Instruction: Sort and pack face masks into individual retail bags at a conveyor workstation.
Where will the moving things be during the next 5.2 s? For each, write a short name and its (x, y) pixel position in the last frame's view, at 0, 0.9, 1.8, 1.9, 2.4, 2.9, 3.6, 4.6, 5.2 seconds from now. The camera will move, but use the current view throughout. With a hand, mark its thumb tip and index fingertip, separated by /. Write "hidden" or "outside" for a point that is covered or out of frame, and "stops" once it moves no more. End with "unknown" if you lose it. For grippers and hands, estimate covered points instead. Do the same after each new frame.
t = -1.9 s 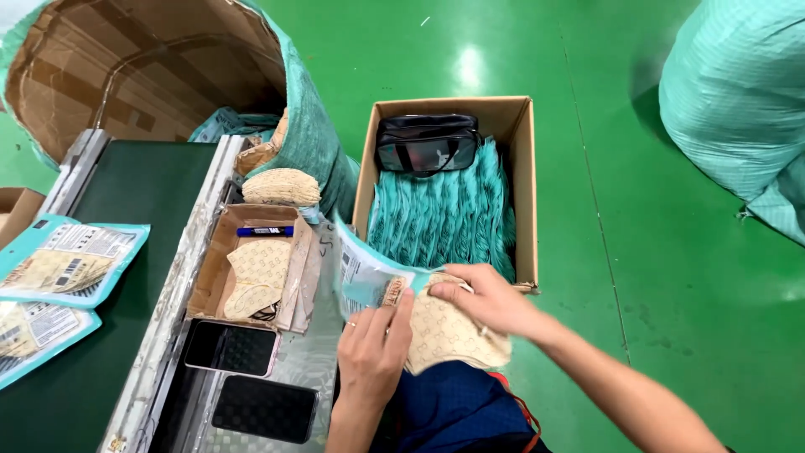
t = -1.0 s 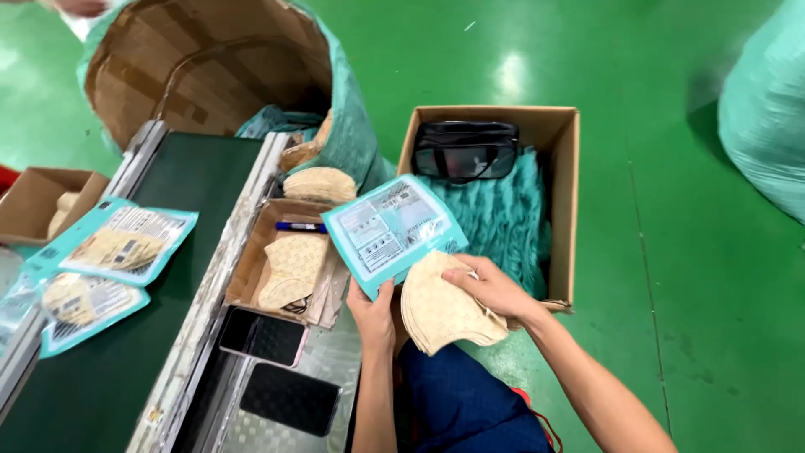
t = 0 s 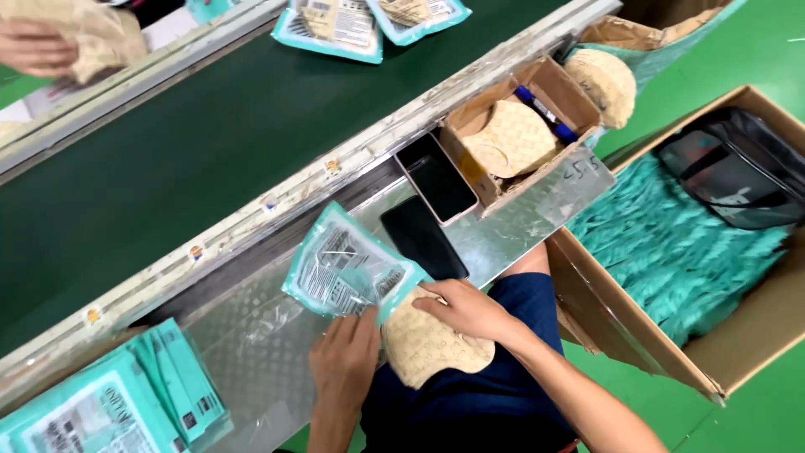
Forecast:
teal retail mask bag: (350, 268) (347, 281) (322, 276) (329, 259) (320, 260) (331, 260) (340, 261) (371, 269) (371, 271)
stack of beige patterned masks: (431, 340) (430, 353) (395, 327) (394, 321) (393, 317) (389, 301) (396, 293) (383, 253) (373, 255)
left hand: (371, 323)/(370, 302) (364, 313)/(363, 291) (355, 315)/(293, 306) (353, 320)/(331, 305) (349, 313)/(345, 303) (355, 324)/(356, 313) (372, 336)/(362, 316) (371, 343)/(368, 330) (383, 345)/(367, 334)
right hand: (416, 308)/(407, 295) (410, 328)/(383, 300) (402, 301)/(392, 294) (402, 295)/(391, 285) (407, 324)/(393, 298) (399, 300)/(388, 285) (405, 297)/(395, 283) (391, 300)/(383, 290) (387, 288)/(382, 276)

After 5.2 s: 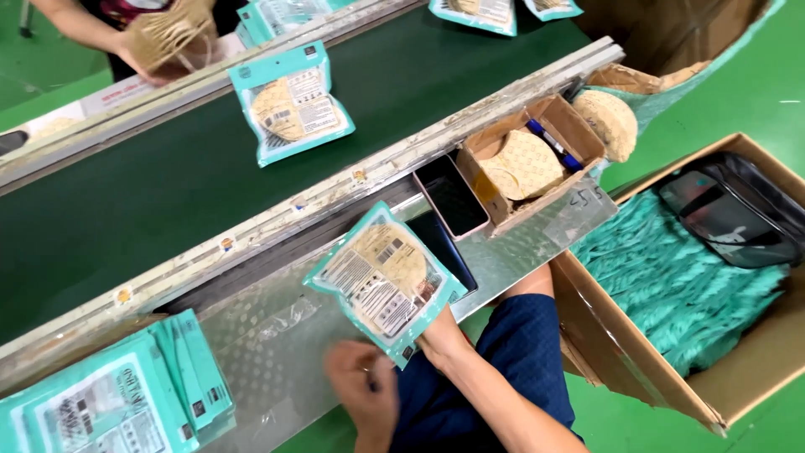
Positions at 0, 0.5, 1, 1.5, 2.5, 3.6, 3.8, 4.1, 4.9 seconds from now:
teal retail mask bag: (385, 279) (351, 286) (357, 292) (376, 275) (389, 261) (570, 345) (607, 360) (623, 383) (609, 371)
stack of beige patterned masks: (387, 264) (340, 273) (345, 282) (365, 271) (378, 254) (574, 357) hidden hidden hidden
left hand: (393, 352)/(379, 339) (363, 323)/(356, 304) (372, 331)/(377, 311) (385, 315)/(400, 293) (411, 301)/(430, 278) (531, 327)/(533, 317) (565, 336)/(567, 329) (600, 367)/(599, 360) (596, 365)/(591, 359)
right hand: (400, 297)/(395, 285) (428, 315)/(415, 296) (394, 352)/(371, 327) (407, 346)/(404, 295) (434, 356)/(444, 282) (640, 361)/(636, 342) (671, 394)/(679, 372) (670, 406)/(687, 396) (647, 393)/(663, 385)

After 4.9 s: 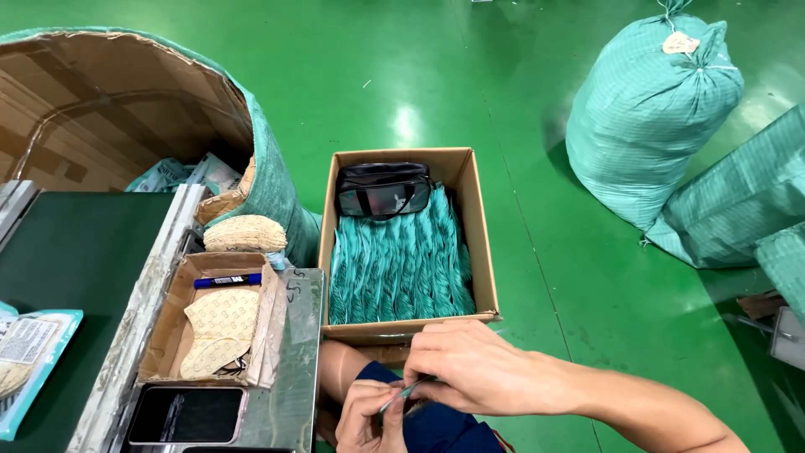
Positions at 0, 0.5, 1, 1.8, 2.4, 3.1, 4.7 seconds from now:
teal retail mask bag: (402, 400) (404, 399) (402, 406) (412, 414) (413, 391) (353, 363) hidden
stack of beige patterned masks: hidden hidden hidden (422, 419) (407, 402) (350, 388) hidden
left hand: (403, 390)/(398, 390) (405, 391)/(396, 388) (409, 392)/(399, 389) (405, 403)/(394, 396) (386, 381)/(379, 382) (291, 390)/(298, 381) unknown
right hand: (420, 400)/(419, 383) (420, 399)/(418, 382) (424, 398)/(422, 380) (437, 396)/(433, 378) (448, 368)/(446, 344) (410, 318)/(411, 315) (591, 356)/(592, 350)

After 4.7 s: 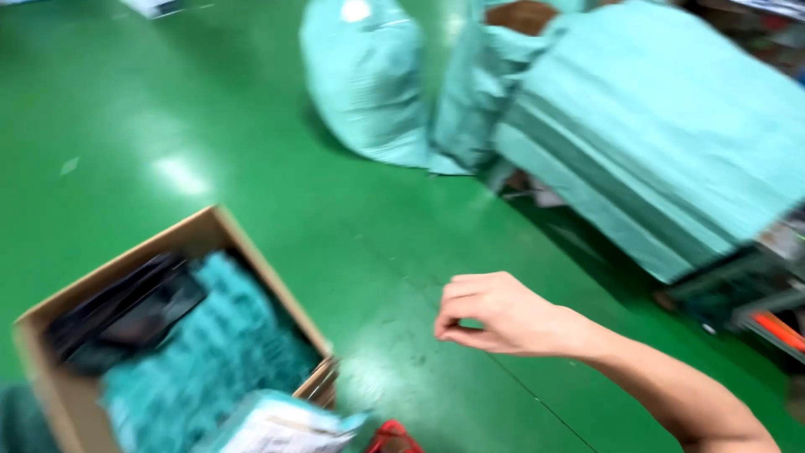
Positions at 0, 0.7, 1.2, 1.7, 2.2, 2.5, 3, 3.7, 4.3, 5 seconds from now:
teal retail mask bag: hidden (437, 355) (400, 346) (331, 442) outside outside outside stops
stack of beige patterned masks: hidden (431, 371) (383, 358) (349, 444) outside outside outside stops
right hand: (442, 347)/(442, 341) (460, 342)/(449, 332) (435, 362)/(420, 343) (349, 419)/(329, 412) outside outside outside outside outside outside

